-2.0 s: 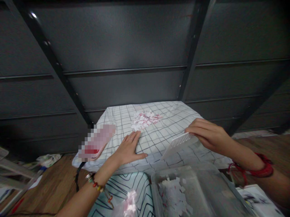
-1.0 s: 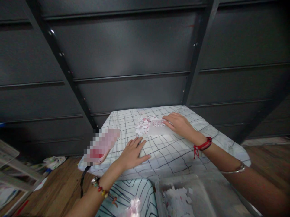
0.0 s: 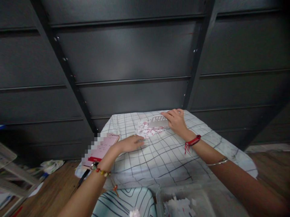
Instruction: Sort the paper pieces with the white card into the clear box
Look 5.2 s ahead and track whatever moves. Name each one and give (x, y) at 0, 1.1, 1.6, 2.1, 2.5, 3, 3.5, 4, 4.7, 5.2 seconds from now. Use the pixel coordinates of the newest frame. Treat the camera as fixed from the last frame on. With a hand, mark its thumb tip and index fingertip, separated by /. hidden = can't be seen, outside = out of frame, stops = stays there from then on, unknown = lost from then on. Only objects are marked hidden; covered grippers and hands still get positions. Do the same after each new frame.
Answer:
white slotted plastic card: (159, 122) (156, 125) (155, 127) (157, 129) (158, 128) (158, 128) (158, 130) (158, 129) (162, 130) (162, 128)
left hand: (143, 143)/(145, 140) (136, 132)/(135, 128) (137, 132)/(136, 128) (136, 133)/(137, 129) stops
right hand: (168, 118)/(160, 115) (165, 123)/(157, 119) (165, 124)/(158, 121) (166, 123)/(160, 121) (166, 122)/(161, 121) (165, 123)/(160, 122) (165, 124)/(160, 123) (165, 123)/(160, 122) (168, 121)/(164, 122) (169, 120)/(164, 120)

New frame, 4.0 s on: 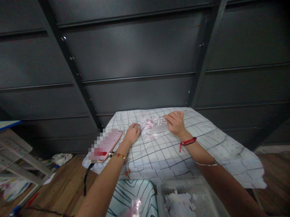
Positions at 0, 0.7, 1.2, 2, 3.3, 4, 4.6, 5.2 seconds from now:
white slotted plastic card: (159, 125) (164, 126) (164, 124) (162, 127) (161, 124) (161, 129) (161, 128) (161, 136)
left hand: (139, 129)/(140, 126) (139, 129)/(141, 126) (140, 129)/(141, 126) (140, 129)/(141, 126) (140, 129)/(141, 126) (140, 130)/(142, 127) (140, 130)/(142, 127) (137, 157)/(136, 141)
right hand: (167, 119)/(162, 119) (170, 118)/(166, 118) (171, 117)/(166, 116) (168, 118)/(164, 119) (169, 118)/(165, 118) (166, 119)/(162, 120) (167, 119)/(163, 120) (174, 131)/(165, 130)

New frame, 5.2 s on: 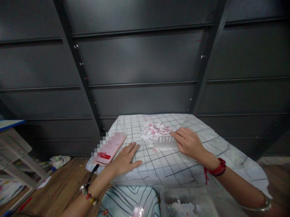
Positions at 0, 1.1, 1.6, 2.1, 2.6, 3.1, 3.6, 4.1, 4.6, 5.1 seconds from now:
white slotted plastic card: (166, 142) (150, 174) (169, 131) (167, 133) (163, 138) (164, 139) (164, 136) (162, 135) (159, 134) (159, 137)
left hand: (141, 162)/(139, 146) (138, 167)/(137, 147) (152, 146)/(146, 131) (155, 152)/(148, 132) (154, 153)/(147, 131) (143, 146)/(144, 130) (144, 147)/(146, 132) (144, 147)/(148, 134) stops
right hand: (179, 138)/(169, 136) (166, 165)/(157, 167) (179, 125)/(171, 124) (177, 128)/(169, 126) (176, 132)/(166, 131) (175, 132)/(166, 133) (175, 131)/(166, 130) (173, 130)/(163, 129) (170, 128)/(162, 127) (170, 130)/(161, 130)

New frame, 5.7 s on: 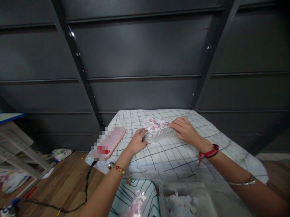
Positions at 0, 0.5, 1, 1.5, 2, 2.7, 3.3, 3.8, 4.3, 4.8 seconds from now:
white slotted plastic card: (163, 134) (171, 138) (170, 138) (183, 149) (183, 134) (168, 129) (162, 128) (164, 129) (163, 130) (162, 134)
left hand: (144, 141)/(148, 131) (144, 141)/(148, 131) (145, 141)/(149, 132) (156, 156)/(159, 137) (152, 142)/(149, 129) (144, 137)/(144, 129) stops
right hand: (176, 127)/(167, 127) (181, 129)/(173, 129) (182, 131)/(174, 132) (195, 139)/(187, 141) (196, 128)/(186, 127) (180, 124)/(171, 122) (172, 123)/(164, 121) (175, 123)/(166, 122) (175, 124)/(166, 123) (175, 129)/(166, 128)

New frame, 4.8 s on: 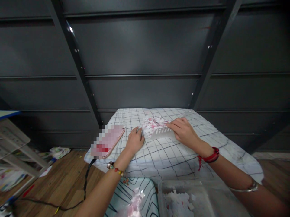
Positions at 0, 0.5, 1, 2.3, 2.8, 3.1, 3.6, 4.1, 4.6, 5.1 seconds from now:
white slotted plastic card: (162, 133) (162, 139) (156, 150) (166, 127) (168, 129) (170, 128) (172, 131) (169, 133) (173, 136) (179, 139)
left hand: (142, 136)/(142, 129) (141, 143)/(139, 134) (137, 161)/(134, 144) (147, 141)/(139, 130) (149, 144)/(140, 131) (149, 144)/(140, 132) unknown
right hand: (175, 128)/(166, 126) (174, 134)/(165, 134) (169, 144)/(161, 144) (178, 122)/(171, 120) (180, 126)/(172, 124) (183, 125)/(175, 123) (185, 128)/(176, 125) (183, 129)/(172, 127) (189, 130)/(178, 129) (192, 132)/(182, 132)

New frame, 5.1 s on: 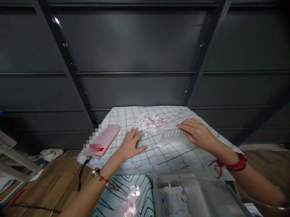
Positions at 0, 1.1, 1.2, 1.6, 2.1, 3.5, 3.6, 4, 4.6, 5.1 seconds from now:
white slotted plastic card: (172, 136) (161, 139) (159, 143) (163, 143) (150, 164) (166, 125) (166, 124) (169, 127) (169, 131) (170, 130)
left hand: (146, 147)/(142, 132) (137, 159)/(131, 138) (135, 162)/(130, 139) (133, 166)/(129, 141) (132, 167)/(129, 141) unknown
right hand: (184, 129)/(175, 129) (175, 135)/(167, 135) (174, 136)/(166, 137) (175, 138)/(169, 137) (166, 157)/(157, 156) (178, 122)/(172, 120) (177, 122)/(171, 119) (182, 124)/(173, 121) (183, 127)/(174, 125) (182, 126)/(175, 124)

